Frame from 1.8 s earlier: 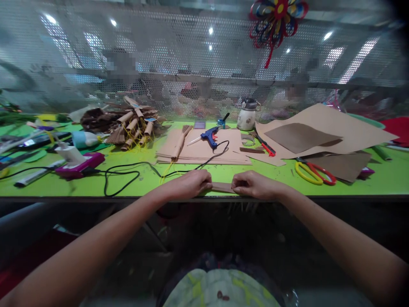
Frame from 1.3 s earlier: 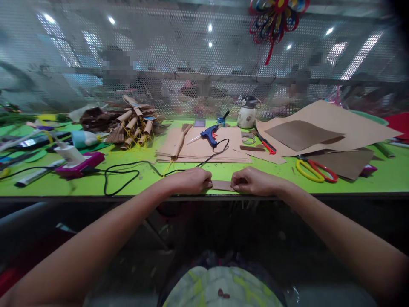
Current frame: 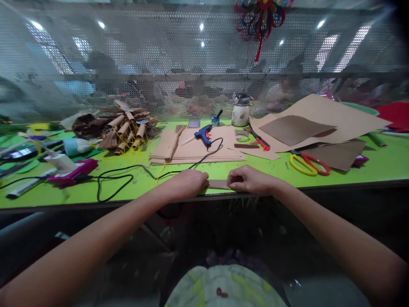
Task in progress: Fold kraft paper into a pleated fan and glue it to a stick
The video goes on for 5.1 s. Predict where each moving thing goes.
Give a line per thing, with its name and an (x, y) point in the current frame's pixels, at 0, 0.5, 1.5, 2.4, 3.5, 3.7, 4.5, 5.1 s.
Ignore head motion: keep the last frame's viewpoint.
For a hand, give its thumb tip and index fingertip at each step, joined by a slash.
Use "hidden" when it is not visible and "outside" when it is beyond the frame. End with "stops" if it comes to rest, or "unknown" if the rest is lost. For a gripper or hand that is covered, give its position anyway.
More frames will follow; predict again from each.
left hand: (210, 183)/(202, 187) (210, 185)/(212, 185) (202, 191)/(216, 193) (199, 195)/(207, 193) (218, 186)/(217, 187) (219, 186)/(212, 188) (217, 185)/(216, 185) (207, 185)/(208, 189)
right hand: (234, 187)/(230, 189) (235, 186)/(234, 187) (244, 190)/(228, 191) (227, 190)/(223, 190) (232, 182)/(232, 187) (230, 182)/(230, 185) (222, 185)/(220, 187) (225, 183)/(222, 189)

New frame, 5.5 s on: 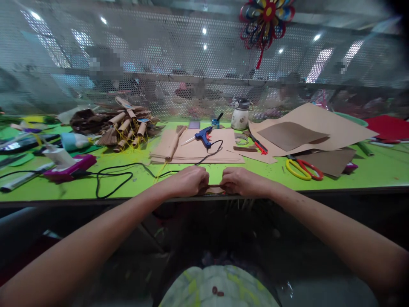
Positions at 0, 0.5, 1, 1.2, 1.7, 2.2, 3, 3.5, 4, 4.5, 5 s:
left hand: (203, 186)/(203, 191) (201, 188)/(202, 192) (200, 192)/(206, 194) (198, 194)/(204, 196) (212, 187)/(210, 186) (213, 186)/(211, 186) (212, 190)/(211, 194) (208, 188)/(209, 193) (207, 189)/(208, 189) (203, 188)/(218, 188) (201, 191)/(218, 190)
right hand: (228, 185)/(223, 191) (229, 190)/(226, 192) (234, 189)/(228, 193) (232, 193)/(227, 194) (232, 199)/(223, 194) (222, 184)/(221, 185) (222, 191)/(218, 195) (227, 189)/(224, 192) (230, 189)/(227, 190) (230, 187)/(230, 189) (231, 187)/(231, 188)

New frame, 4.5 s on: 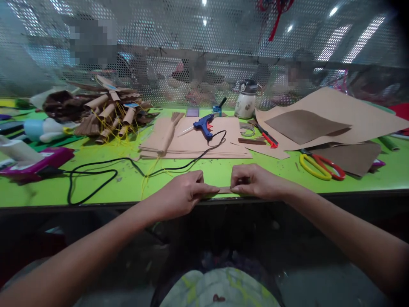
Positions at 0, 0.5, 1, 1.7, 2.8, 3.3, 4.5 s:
left hand: (203, 191)/(221, 191) (200, 194)/(220, 193) (198, 196)/(222, 191) (192, 200)/(209, 197) (218, 193)/(216, 195) (218, 187)/(217, 193) (220, 191)/(216, 196)
right hand: (236, 190)/(236, 193) (237, 189)/(237, 190) (239, 192)/(221, 197) (250, 195)/(231, 195) (236, 191)/(234, 195) (237, 188)/(230, 191) (230, 192)/(229, 197)

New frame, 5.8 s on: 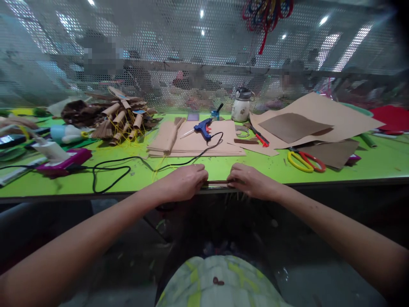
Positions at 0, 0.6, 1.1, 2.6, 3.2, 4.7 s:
small pleated kraft paper: (217, 183) (218, 184) (217, 184) (226, 179) (227, 163) (221, 140)
left hand: (203, 182)/(202, 186) (195, 183)/(201, 188) (199, 187)/(202, 192) (218, 178)/(213, 180) (218, 167)/(215, 168) (209, 143)/(208, 148)
right hand: (231, 184)/(229, 185) (238, 184)/(231, 187) (236, 187)/(234, 191) (240, 187)/(235, 175) (231, 167)/(227, 163) (236, 138)/(231, 138)

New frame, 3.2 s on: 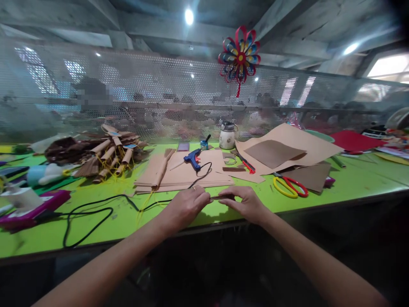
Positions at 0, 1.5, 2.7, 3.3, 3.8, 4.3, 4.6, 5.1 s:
small pleated kraft paper: (218, 197) (211, 172) (213, 179) (217, 170) (213, 177) (210, 178) (212, 174) (214, 167)
left hand: (209, 203)/(206, 204) (200, 176)/(199, 180) (207, 180)/(209, 182) (214, 170)/(212, 174) (211, 168)/(207, 174) (208, 168)/(205, 173) (209, 166)/(208, 170) (215, 179)/(212, 183)
right hand: (221, 202)/(218, 197) (224, 170)/(221, 169) (218, 181)/(214, 174) (221, 172)/(217, 171) (217, 182)/(218, 183) (217, 185)/(218, 187) (218, 181)/(220, 181) (222, 170)/(226, 175)

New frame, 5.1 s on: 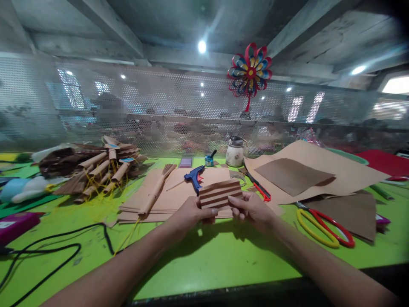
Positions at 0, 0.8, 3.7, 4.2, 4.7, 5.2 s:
small pleated kraft paper: (220, 194) (217, 197) (209, 191) (211, 193) (208, 201) (211, 195)
left hand: (220, 212)/(216, 218) (217, 201)/(219, 193) (207, 192)/(209, 187) (208, 190)/(212, 193) (203, 189)/(206, 194) (204, 188)/(211, 188)
right hand: (230, 200)/(235, 207) (224, 213)/(228, 216) (218, 195)/(219, 199) (215, 203)/(214, 204) (213, 212)/(212, 212) (216, 206)/(216, 208)

